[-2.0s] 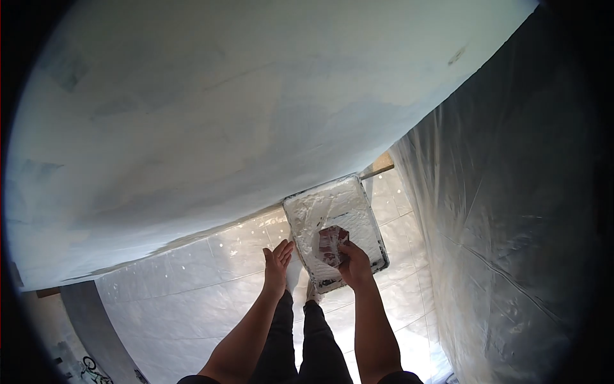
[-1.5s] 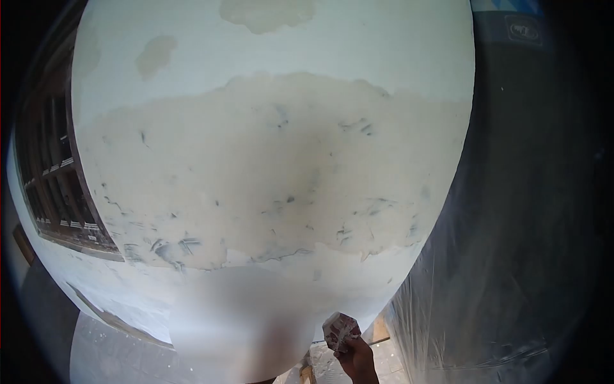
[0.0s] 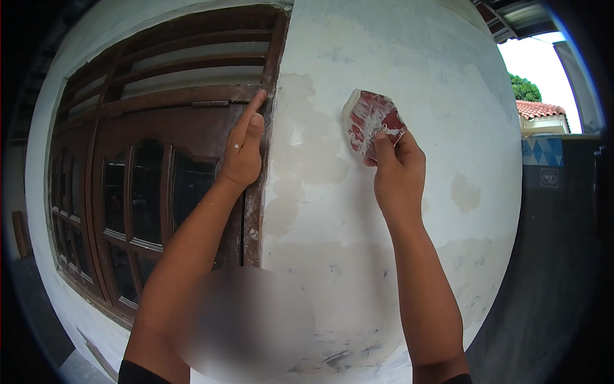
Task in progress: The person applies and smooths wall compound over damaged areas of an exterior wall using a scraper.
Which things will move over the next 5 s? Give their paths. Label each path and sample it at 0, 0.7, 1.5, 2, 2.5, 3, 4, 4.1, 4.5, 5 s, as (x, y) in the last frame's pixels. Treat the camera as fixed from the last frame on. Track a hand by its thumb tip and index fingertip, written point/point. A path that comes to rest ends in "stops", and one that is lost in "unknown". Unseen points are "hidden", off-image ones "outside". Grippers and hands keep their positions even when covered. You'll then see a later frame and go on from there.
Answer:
red plastic scraper: (374, 124) (324, 123) (337, 110) (336, 113) (332, 116) (333, 133) (336, 125) (336, 114) (345, 114) (333, 113)
right hand: (380, 137)/(371, 132) (335, 150)/(328, 120) (349, 135)/(338, 105) (349, 138)/(337, 108) (346, 139)/(335, 111) (348, 153)/(334, 125) (352, 144)/(335, 118) (350, 137)/(333, 110) (361, 135)/(341, 111) (353, 135)/(332, 110)

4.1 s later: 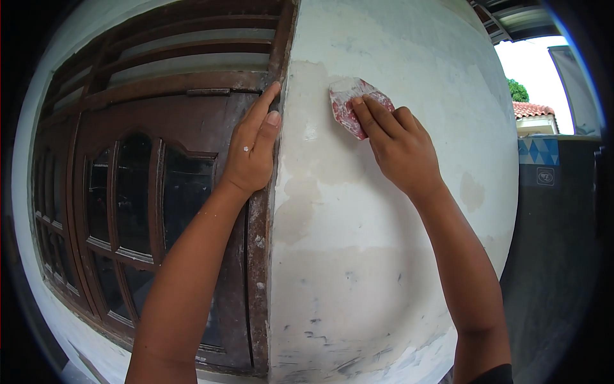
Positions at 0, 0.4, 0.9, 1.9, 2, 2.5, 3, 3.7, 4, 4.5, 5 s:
red plastic scraper: (360, 108) (370, 108) (357, 106) (362, 110) (367, 119) (370, 123) (383, 123) (384, 87) (367, 98) (379, 99) (406, 107)
right hand: (374, 133)/(358, 102) (385, 132)/(367, 104) (377, 132)/(357, 103) (384, 134)/(365, 107) (388, 142)/(369, 116) (388, 141)/(369, 115) (397, 143)/(380, 117) (404, 91)/(401, 86) (384, 94)/(385, 90) (398, 94)/(394, 96) (421, 105)/(419, 106)

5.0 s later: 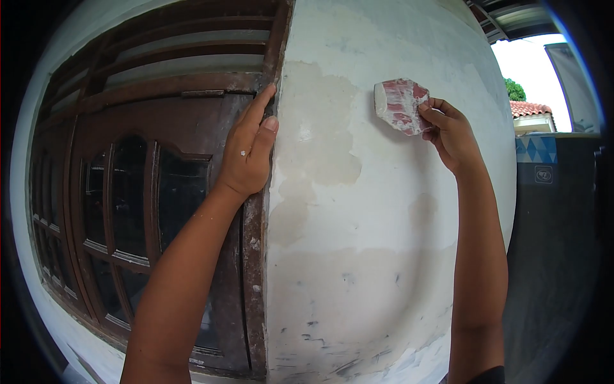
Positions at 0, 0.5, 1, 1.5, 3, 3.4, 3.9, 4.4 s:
red plastic scraper: (403, 107) (364, 112) (387, 130) (371, 154) (365, 100) (354, 156) (354, 156) (356, 95)
right hand: (418, 105)/(416, 106) (382, 139)/(370, 110) (400, 152)/(388, 124) (385, 178)/(372, 152) (379, 132)/(369, 102) (371, 176)/(355, 148) (368, 186)/(354, 158) (368, 123)/(356, 94)

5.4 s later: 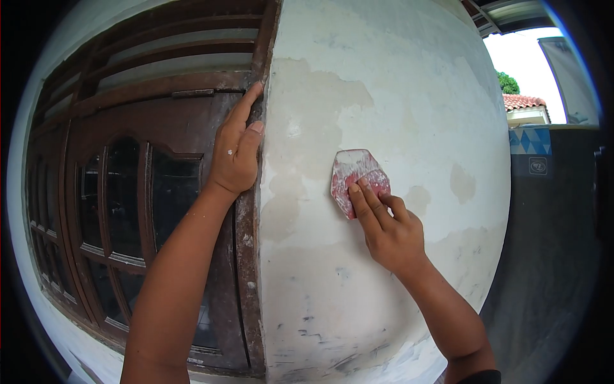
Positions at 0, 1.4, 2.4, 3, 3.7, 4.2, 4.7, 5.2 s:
red plastic scraper: (359, 182) outside outside outside outside outside outside outside
left hand: (257, 125)/(259, 86) outside outside outside stops
right hand: (371, 209)/(358, 184) outside outside outside outside outside outside outside

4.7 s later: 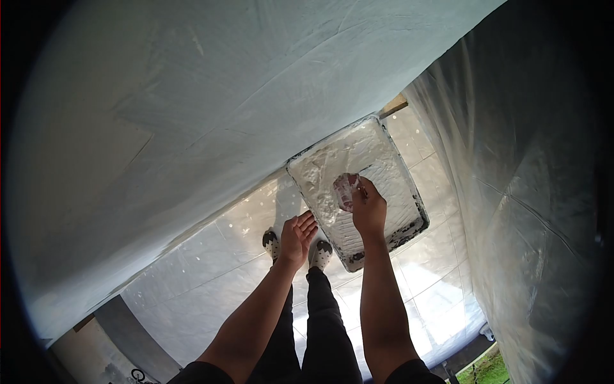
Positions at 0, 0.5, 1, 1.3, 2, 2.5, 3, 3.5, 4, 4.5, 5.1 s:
red plastic scraper: (349, 192) (326, 207) (323, 207) (326, 213) (351, 200) (337, 196) (336, 203) (341, 198) (341, 210) (332, 211) (311, 238)
left hand: (293, 216)/(311, 213) (293, 216)/(310, 213) (292, 217)/(310, 214) (292, 217)/(310, 214) (293, 219)/(309, 216) (292, 219)/(308, 215) (292, 220)/(309, 216) (292, 221)/(309, 217) (291, 222)/(309, 217) (289, 222)/(309, 218) (278, 225)/(305, 221)
right hand: (356, 191)/(358, 180) (338, 202)/(341, 190) (334, 204)/(334, 192) (336, 210)/(336, 199) (353, 199)/(357, 189) (338, 195)/(340, 182) (341, 201)/(342, 190) (341, 200)/(342, 189) (346, 210)/(348, 198) (337, 217)/(338, 207) (312, 252)/(312, 245)

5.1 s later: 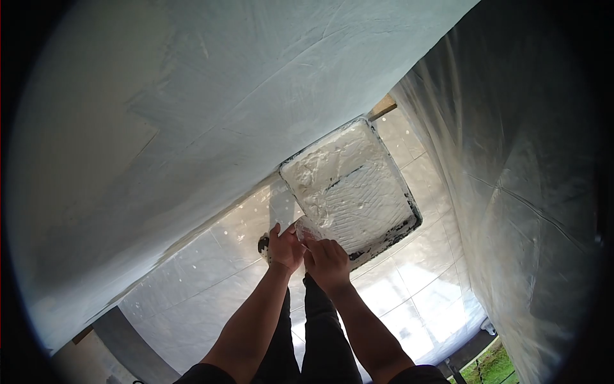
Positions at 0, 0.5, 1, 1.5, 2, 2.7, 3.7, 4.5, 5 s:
red plastic scraper: (309, 232) (329, 217) (322, 208) (317, 196) (335, 210) hidden hidden hidden hidden
left hand: (276, 224)/(302, 218) (278, 220)/(303, 216) (279, 220)/(303, 216) (281, 219)/(304, 216) (265, 236)/(289, 228) unknown
right hand: (311, 247)/(311, 239) (338, 218)/(341, 208) (331, 202)/(331, 194) (327, 186)/(327, 182) (352, 204)/(343, 199) unknown

